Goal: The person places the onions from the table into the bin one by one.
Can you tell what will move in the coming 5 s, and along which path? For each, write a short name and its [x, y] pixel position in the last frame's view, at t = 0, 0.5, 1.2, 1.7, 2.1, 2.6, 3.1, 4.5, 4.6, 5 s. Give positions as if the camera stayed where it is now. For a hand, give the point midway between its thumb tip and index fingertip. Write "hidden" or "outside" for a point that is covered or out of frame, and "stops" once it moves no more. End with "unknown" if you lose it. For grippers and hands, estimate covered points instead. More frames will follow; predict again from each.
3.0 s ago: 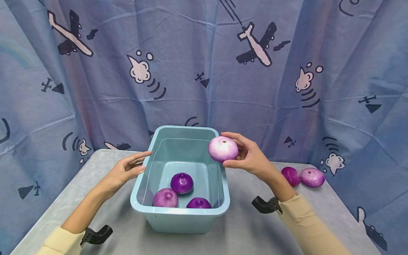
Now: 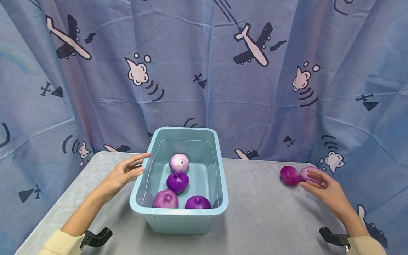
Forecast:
flat light purple onion: [310, 176] [311, 174] [318, 173] [318, 173] [318, 173] [318, 173] [318, 172] [315, 172] [315, 171] [308, 169]
right hand: [310, 176] [324, 177] [332, 178] [330, 175] [328, 174] [325, 172] [321, 170] [321, 169] [320, 169] [315, 166]

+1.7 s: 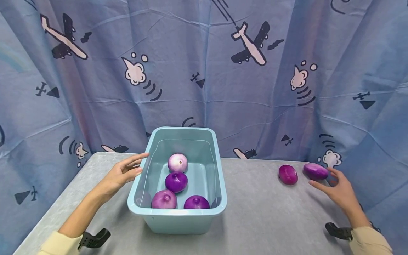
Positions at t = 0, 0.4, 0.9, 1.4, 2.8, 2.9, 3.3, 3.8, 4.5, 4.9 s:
flat light purple onion: [316, 171] [316, 171] [316, 171] [316, 171] [313, 170] [313, 170] [306, 168] [295, 160] [270, 154] [258, 153]
right hand: [328, 173] [326, 173] [323, 170] [319, 168] [319, 168] [318, 167] [313, 165] [303, 159] [281, 153] [269, 152]

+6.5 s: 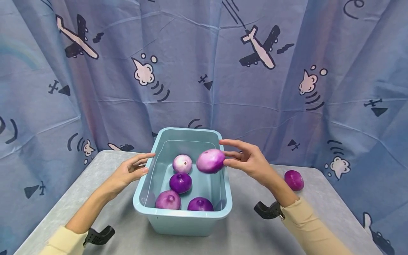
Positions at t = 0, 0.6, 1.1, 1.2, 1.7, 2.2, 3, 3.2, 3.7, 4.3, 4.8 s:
flat light purple onion: [211, 161] [200, 177] stops
right hand: [230, 153] [250, 159] [271, 165] [275, 166] [298, 172] [311, 174] [306, 175] [306, 175] [301, 174] stops

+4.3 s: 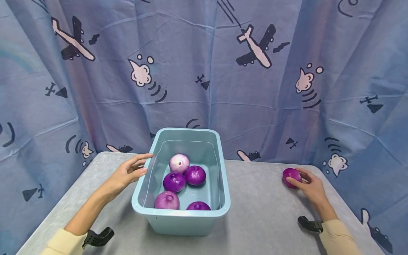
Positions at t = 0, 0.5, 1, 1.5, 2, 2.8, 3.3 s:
dark magenta onion: [292, 178] [292, 178] [290, 176] [284, 172] [277, 168] [263, 164] [250, 160]
right hand: [298, 173] [298, 173] [297, 170] [292, 167] [285, 163] [269, 159] [259, 155]

